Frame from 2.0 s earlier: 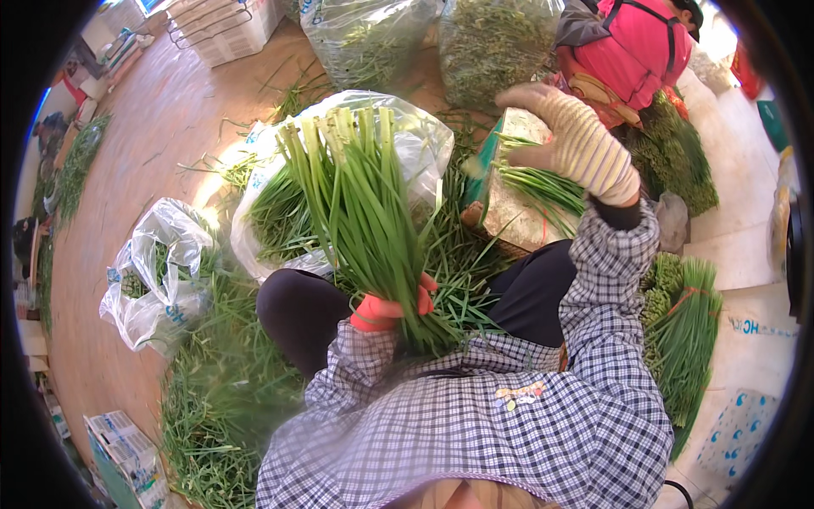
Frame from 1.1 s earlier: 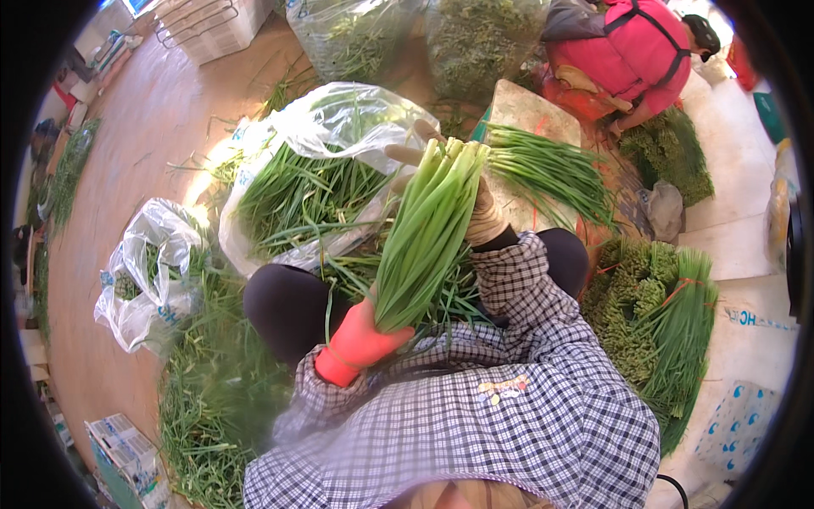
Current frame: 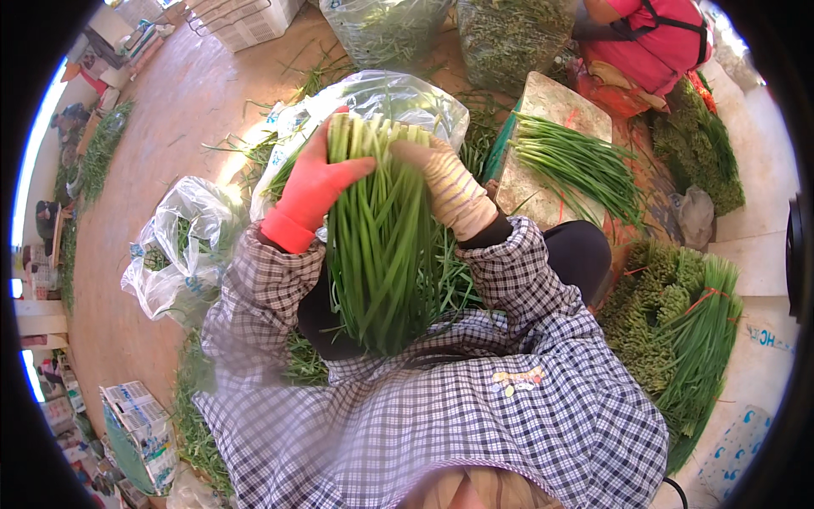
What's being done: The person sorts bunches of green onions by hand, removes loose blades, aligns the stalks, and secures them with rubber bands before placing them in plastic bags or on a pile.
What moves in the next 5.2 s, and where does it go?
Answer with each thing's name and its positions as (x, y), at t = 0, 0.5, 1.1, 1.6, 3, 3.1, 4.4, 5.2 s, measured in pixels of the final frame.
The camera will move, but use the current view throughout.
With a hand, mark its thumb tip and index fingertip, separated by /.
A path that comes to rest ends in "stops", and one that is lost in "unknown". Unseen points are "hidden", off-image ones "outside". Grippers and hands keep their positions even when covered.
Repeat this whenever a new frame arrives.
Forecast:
bunch of trimmed green onions: (379, 229) (412, 219) (432, 174) (292, 170) (412, 287) (413, 286) (405, 280) (404, 284)
left hand: (375, 156)/(356, 114) (406, 160)/(393, 104) (235, 96)/(234, 85) unknown
right hand: (400, 145)/(392, 126) (418, 137)/(413, 124) (572, 57)/(565, 46) (336, 85)/(354, 53) (452, 224)/(446, 216) (446, 230)/(442, 222) (421, 114)/(421, 97) (398, 161)/(406, 129)

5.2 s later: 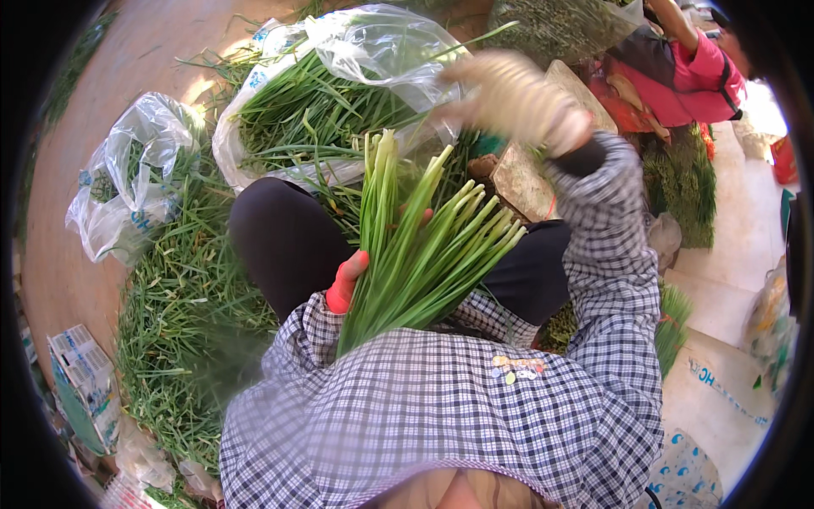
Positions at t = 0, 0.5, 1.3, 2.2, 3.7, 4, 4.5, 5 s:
bunch of trimmed green onions: (410, 252) (407, 253) (403, 257) (427, 241) (401, 232) (470, 223) (555, 207) (713, 189)
left hand: (364, 251)/(408, 208) (358, 243)/(409, 222) (340, 230)/(399, 212) (396, 258)/(408, 230) (385, 260)/(412, 226) (440, 279)/(446, 202) (425, 268)/(428, 192) (396, 240)/(393, 179)
right hand: (440, 112)/(450, 78) (449, 80)/(454, 62) (458, 160)/(448, 127) (491, 199)/(475, 158) (550, 121)/(544, 109) (498, 210)/(483, 157) (677, 185)/(656, 143) unknown

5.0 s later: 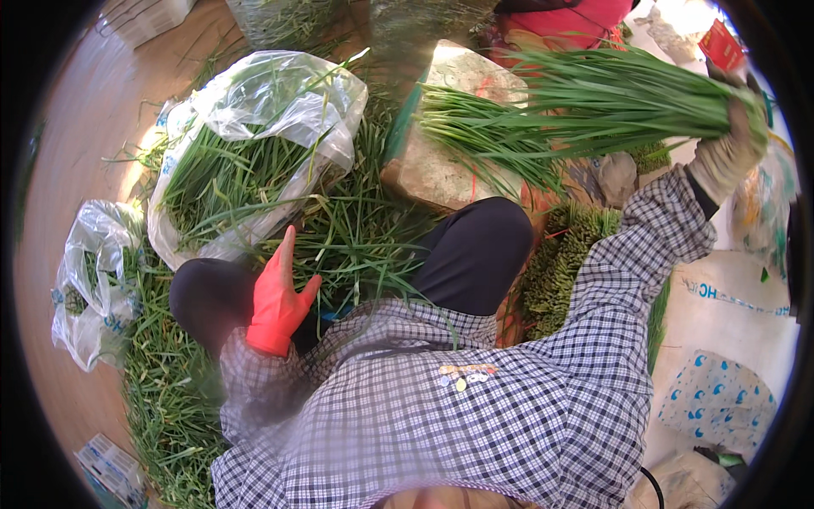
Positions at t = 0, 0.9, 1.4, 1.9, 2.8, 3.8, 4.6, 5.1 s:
pile of thin green onions: (486, 131) (514, 123) (526, 124) (470, 121) (473, 124) (439, 148) stops
large open clear plastic bag: (254, 155) (254, 155) (254, 155) (254, 155) (254, 155) (254, 155) (241, 183) (226, 195)
left hand: (316, 280)/(290, 227) (447, 76)/(427, 35) (462, 140)/(463, 101) (383, 62)/(384, 36) (406, 123)/(402, 120) (193, 405)/(188, 401) (148, 220)/(142, 211) (138, 223)/(128, 211)
right hand: (732, 93)/(732, 74) (439, 138)/(462, 79) (486, 125)/(492, 83) (454, 151)/(470, 89) (462, 154)/(478, 99) (342, 117)/(316, 76) (193, 186)/(194, 163) (219, 216)/(207, 202)

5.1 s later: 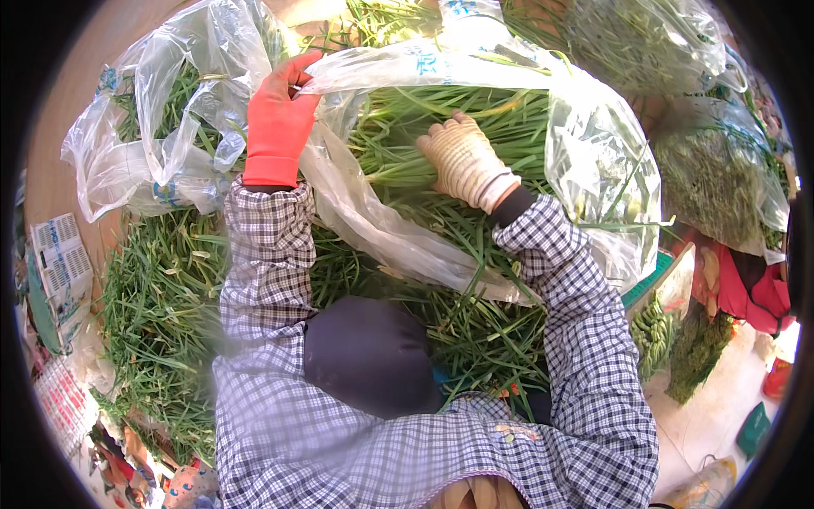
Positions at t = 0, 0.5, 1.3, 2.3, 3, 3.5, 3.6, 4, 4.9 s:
bunch of leafy green onions: (439, 137) (481, 112) (493, 183) (756, 376) (648, 382) (545, 380) (559, 377) (547, 387) (531, 367)
large open clear plastic bag: (471, 168) (494, 175) stops
left hand: (320, 87)/(315, 55) (343, 132)/(325, 70) (515, 234)/(513, 118) (584, 428)/(678, 335) (616, 358)/(676, 318) (567, 381)/(575, 369) (556, 407)/(565, 388) (507, 435)/(519, 410) (495, 424)/(524, 377)
right hand: (439, 178)/(433, 144) (484, 159)/(505, 87) (495, 200)/(529, 138) unknown

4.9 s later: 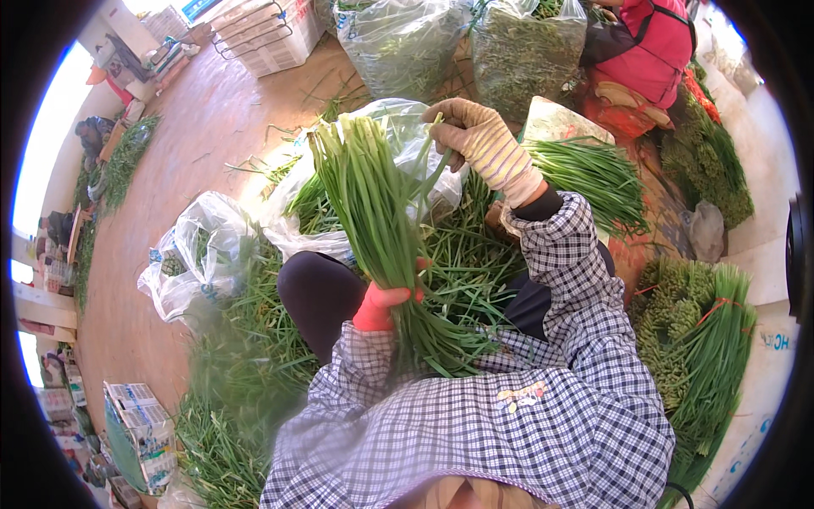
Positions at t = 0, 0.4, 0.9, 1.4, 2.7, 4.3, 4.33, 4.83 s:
bunch of leafy green onions: (379, 229) (381, 227) (387, 226) (383, 228) (385, 232) (376, 243) (376, 243) (362, 236)
left hand: (405, 293)/(417, 255) (405, 296)/(419, 265) (414, 294)/(423, 246) (402, 299)/(418, 249) (402, 291)/(415, 262) (393, 275)/(398, 242) (392, 274)/(397, 242) (391, 265)/(389, 240)
right hand: (432, 128)/(425, 123) (474, 110)/(463, 111) (547, 51)/(528, 48) (428, 148)/(430, 147) (436, 154)/(429, 145) (449, 142)/(440, 126) (449, 140)/(441, 127) (533, 77)/(525, 74)

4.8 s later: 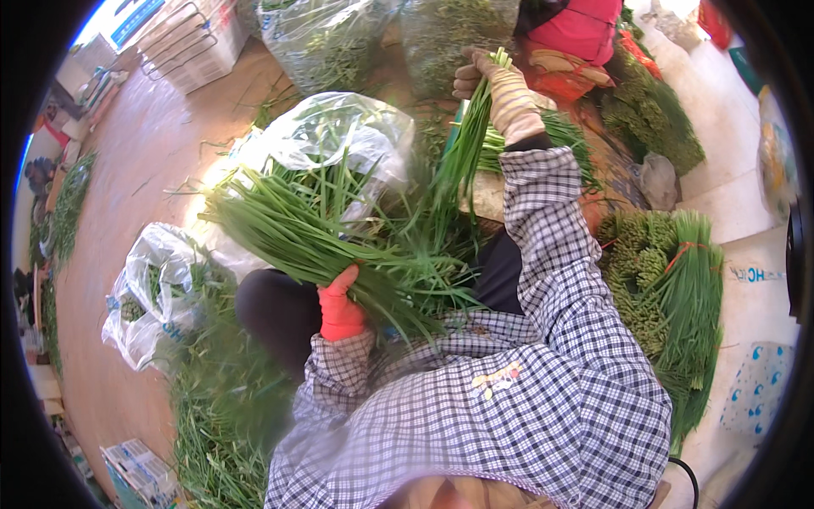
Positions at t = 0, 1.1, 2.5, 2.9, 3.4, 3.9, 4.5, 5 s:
bunch of leafy green onions: (318, 248) (334, 246) (365, 224) (359, 229) (357, 224) (371, 228) stops
left hand: (353, 272)/(346, 246) (373, 309)/(372, 260) (368, 289)/(375, 253) (365, 288)/(374, 257) (365, 287)/(363, 242) (380, 289)/(366, 234) (382, 289)/(361, 232) (381, 282)/(350, 227)
right hand: (474, 55)/(465, 54) (464, 142)/(458, 92) (392, 135)/(378, 123) (382, 160)/(380, 137) (473, 146)/(445, 117) (462, 118)/(445, 107) (474, 61)/(456, 63) (379, 143)/(385, 140)

